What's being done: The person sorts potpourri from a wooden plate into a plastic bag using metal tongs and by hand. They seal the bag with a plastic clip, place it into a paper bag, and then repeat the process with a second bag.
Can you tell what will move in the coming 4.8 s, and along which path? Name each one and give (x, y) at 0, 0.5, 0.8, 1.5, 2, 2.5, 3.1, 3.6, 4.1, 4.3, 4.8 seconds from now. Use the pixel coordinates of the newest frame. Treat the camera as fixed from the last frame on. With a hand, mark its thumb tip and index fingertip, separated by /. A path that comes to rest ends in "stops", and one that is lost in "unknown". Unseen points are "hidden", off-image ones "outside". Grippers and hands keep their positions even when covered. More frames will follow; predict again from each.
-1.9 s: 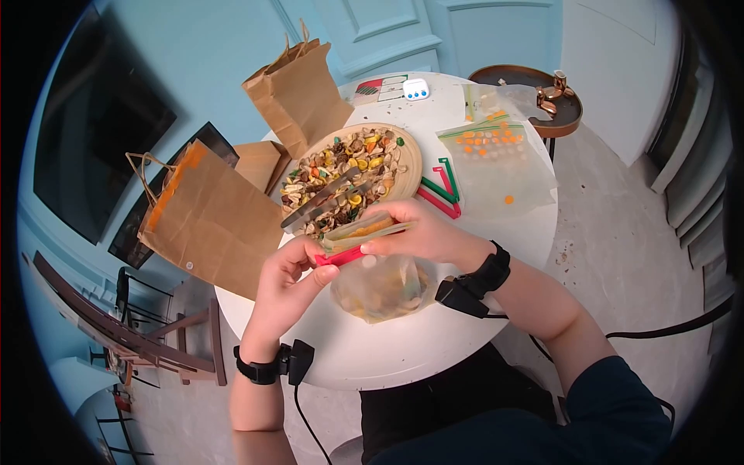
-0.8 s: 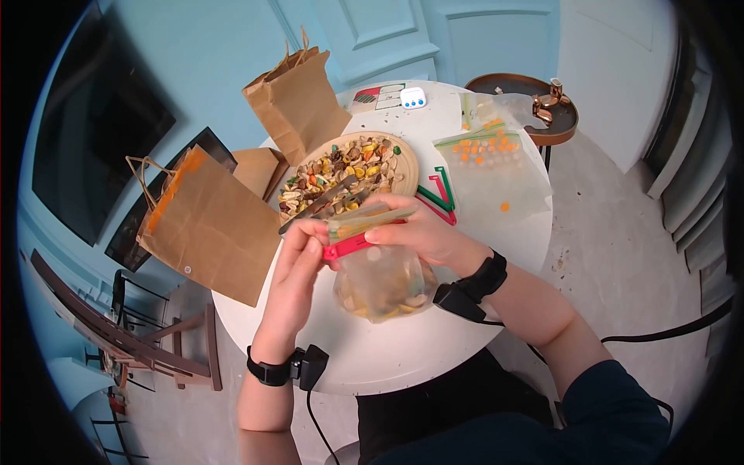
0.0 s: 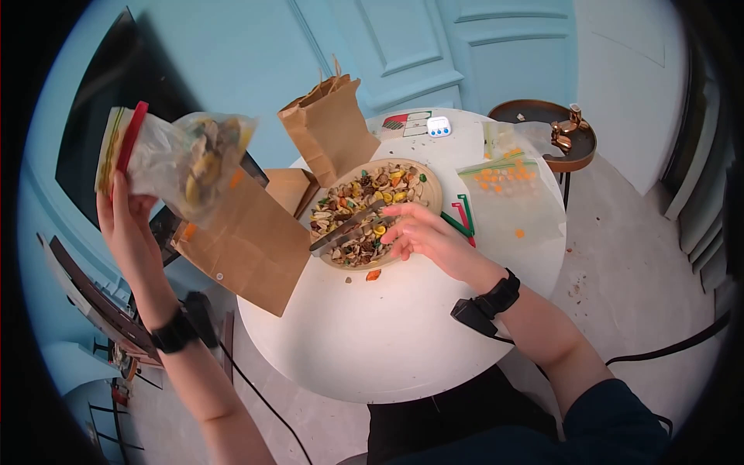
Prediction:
filled clear zip bag of potpourri: (184, 160) (258, 205) (396, 297) (403, 285) (436, 234) (339, 390) (270, 412) (283, 399) (370, 417) (317, 419) hidden
red plastic sealing clip: (130, 139) (225, 172) (392, 266) (393, 247) (446, 180) outside (187, 289) (309, 276) (351, 360) (219, 324) hidden
brown paper bag with orange rim: (246, 245) (246, 245) (246, 245) (240, 248) (253, 298) (278, 366) (271, 379) (277, 383) (334, 417) (366, 415) (341, 408)
left hand: (118, 177)/(123, 164) (208, 184)/(216, 174) (371, 269)/(372, 247) (215, 257)/(211, 251) (259, 391)/(250, 374) (319, 451)/(325, 439) (291, 447)/(291, 437) (281, 450)/(280, 441) (287, 461)/(290, 442) (299, 461)/(297, 440) (251, 427)/(245, 410)
right hand: (405, 228)/(386, 214) (397, 242)/(380, 214) (397, 286)/(373, 250) (389, 260)/(379, 244) (441, 187)/(431, 180) (231, 39)/(258, 33) (250, 338)/(195, 312) (251, 328)/(217, 273) (367, 343)/(342, 342) (279, 330)/(206, 280) (337, 425)/(310, 369)

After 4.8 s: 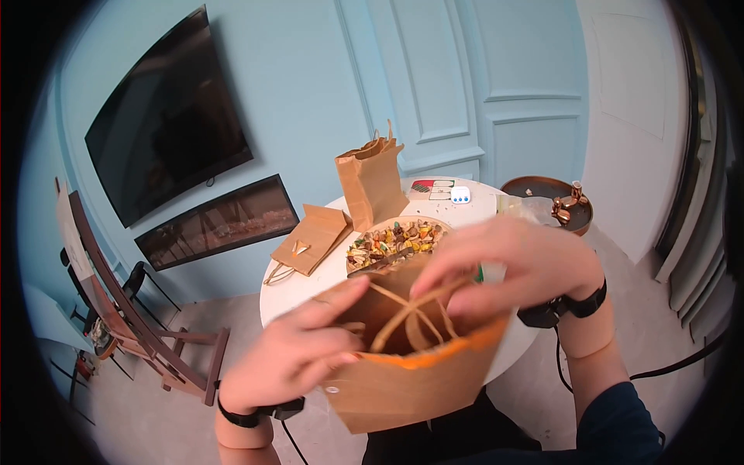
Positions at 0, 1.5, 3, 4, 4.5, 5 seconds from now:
brown paper bag with orange rim: (413, 355) (310, 252) (286, 248) stops
plain brown paper bag with ragged rim: (372, 184) (372, 184) (390, 132) (412, 310) (424, 312) (457, 302)
left hand: (355, 360)/(345, 351) (273, 224)/(265, 211) (335, 108)/(331, 112) (316, 387)/(308, 384) (331, 408)/(325, 398) (362, 428)/(374, 437)
right hand: (455, 309)/(432, 292) (466, 242)/(458, 246) (459, 249)/(451, 254) (471, 252)/(447, 256) (473, 250)/(461, 251) (487, 243)/(476, 246)

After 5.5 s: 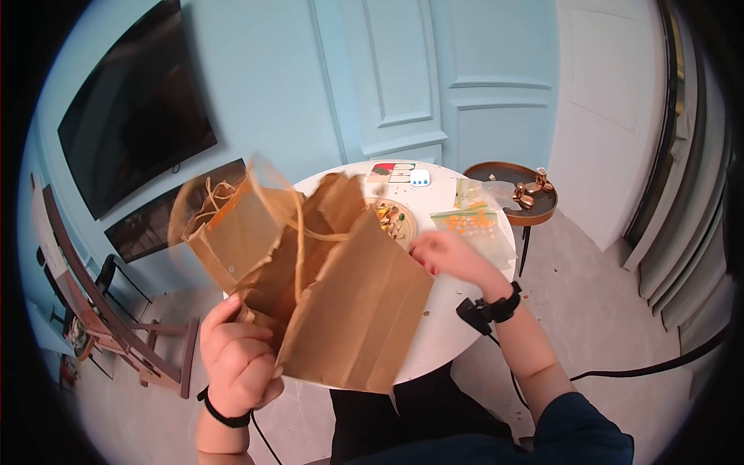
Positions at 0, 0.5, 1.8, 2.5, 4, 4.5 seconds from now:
plain brown paper bag with ragged rim: (337, 296) (359, 337) (259, 292) (273, 278) (257, 289) (257, 289)
clear zip bag with orange print: (477, 232) (477, 232) (477, 232) (472, 238) (402, 336) (388, 328)
left hand: (273, 354)/(268, 363) (331, 393)/(335, 404) (188, 287)/(186, 293) (216, 277)/(215, 259) (331, 321)/(336, 308) (348, 308)/(350, 293)
right hand: (426, 242)/(417, 243) (389, 346)/(390, 342) (466, 169)/(457, 175) (494, 254)/(503, 239) (392, 305)/(379, 295) (378, 288)/(376, 278)

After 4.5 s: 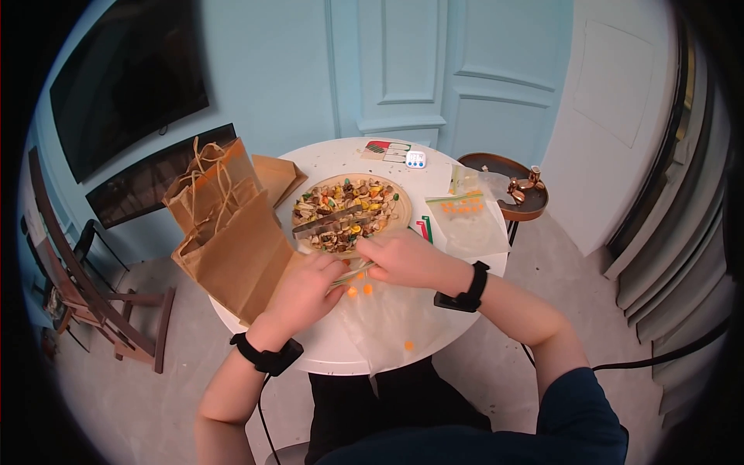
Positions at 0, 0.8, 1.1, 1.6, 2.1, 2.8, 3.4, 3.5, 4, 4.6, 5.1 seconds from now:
clear zip bag with orange print: (381, 313) (384, 348) (385, 335) (370, 343) (363, 335) (381, 282) (370, 269) stops
metal tongs: (332, 222) (332, 222) (332, 222) (332, 222) (332, 222) (332, 222) (341, 216) (340, 215) (314, 175) (297, 170) (292, 169)
orange dried petal: (344, 263) (344, 263) (344, 263) (341, 262) (344, 259) (419, 222) hidden hidden hidden hidden hidden
left hand: (341, 289)/(345, 273) (361, 355)/(357, 360) (349, 361)/(353, 356) (334, 374)/(343, 368) (325, 362)/(335, 357) (359, 290)/(366, 267) (323, 231)/(316, 220) (324, 229)/(318, 220) (301, 197)/(295, 196) (285, 192)/(287, 193) (282, 193)/(284, 194)
right hand: (374, 269)/(373, 259) (384, 359)/(359, 335) (385, 335)/(368, 324) (353, 273)/(352, 270) (349, 269)/(349, 268) (420, 213)/(413, 214) (373, 172)/(372, 173) (370, 176)/(368, 176) (344, 198)/(333, 188) (327, 204)/(322, 203) (312, 221)/(298, 215)

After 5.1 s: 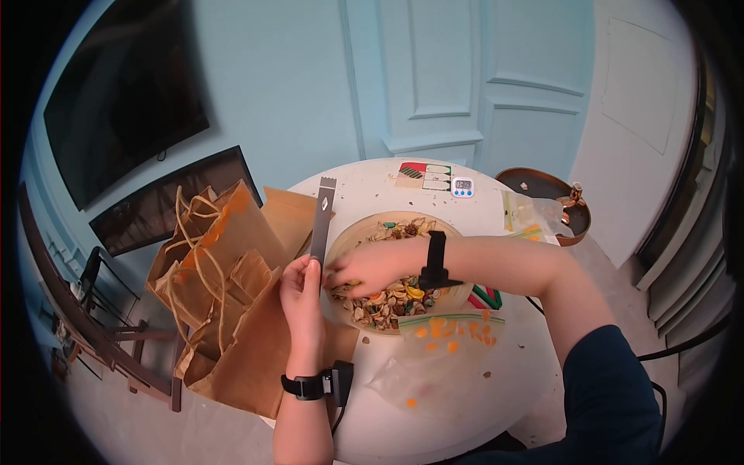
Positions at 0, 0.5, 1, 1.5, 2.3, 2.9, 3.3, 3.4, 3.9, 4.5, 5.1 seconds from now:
clear zip bag with orange print: (436, 362) (436, 362) (436, 362) (436, 362) (436, 362) (454, 372) (456, 377) (457, 376) (450, 372) (437, 359) (450, 357)
metal tongs: (322, 224) (327, 225) (336, 231) (347, 238) (417, 246) (469, 258) (467, 247) (466, 247) (475, 252) (481, 255) (495, 317)
pile of mixed potpourri: (391, 285) (395, 264) (402, 272) (402, 274) (411, 273) stops
yellow dried citrus slice: hidden hidden hidden hidden hidden (416, 267) (416, 267) (416, 267) (430, 255) (437, 249) (446, 335)
left hand: (312, 263)/(313, 259) (317, 264)/(318, 261) (325, 266)/(325, 263) (334, 269)/(333, 267) (398, 300)/(392, 278) (418, 350)/(431, 328) (420, 356)/(434, 334) (420, 358)/(433, 336) (414, 358)/(428, 338) (392, 338)/(399, 329) (408, 361)/(424, 348)
right hand: (354, 291)/(333, 282) (384, 321)/(363, 313) (415, 234)/(408, 222) (434, 249)/(433, 245) (418, 223)/(404, 222) (464, 275)/(466, 256) (448, 272)/(450, 260) (448, 270)/(449, 259) (462, 264)/(461, 253) (479, 264)/(475, 255) (494, 333)/(491, 320)

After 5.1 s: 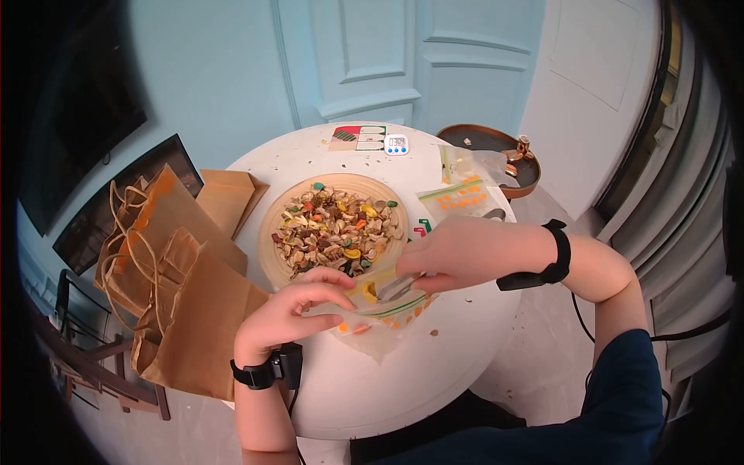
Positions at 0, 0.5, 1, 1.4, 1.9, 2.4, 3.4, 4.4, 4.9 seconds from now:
metal tongs: (424, 270) (422, 224) (397, 202) (392, 196) (395, 278) (409, 239) (390, 203) (377, 198) (413, 282)
brown and cream potpourri piece: hidden hidden hidden hidden hidden hidden hidden (352, 206) (377, 298)
left hand: (339, 324)/(351, 308) (338, 315)/(341, 312) (336, 319)/(344, 319) (335, 316)/(341, 315) (335, 318)/(340, 317) (327, 306)/(327, 303) (342, 329)/(341, 330) (337, 326)/(338, 326) (339, 326)/(341, 323)
right hand: (423, 286)/(419, 272) (427, 238)/(416, 219) (386, 212)/(395, 203) (395, 204)/(401, 201) (413, 284)/(402, 263) (418, 266)/(403, 248) (392, 231)/(386, 209) (386, 210)/(387, 197) (431, 285)/(414, 267)

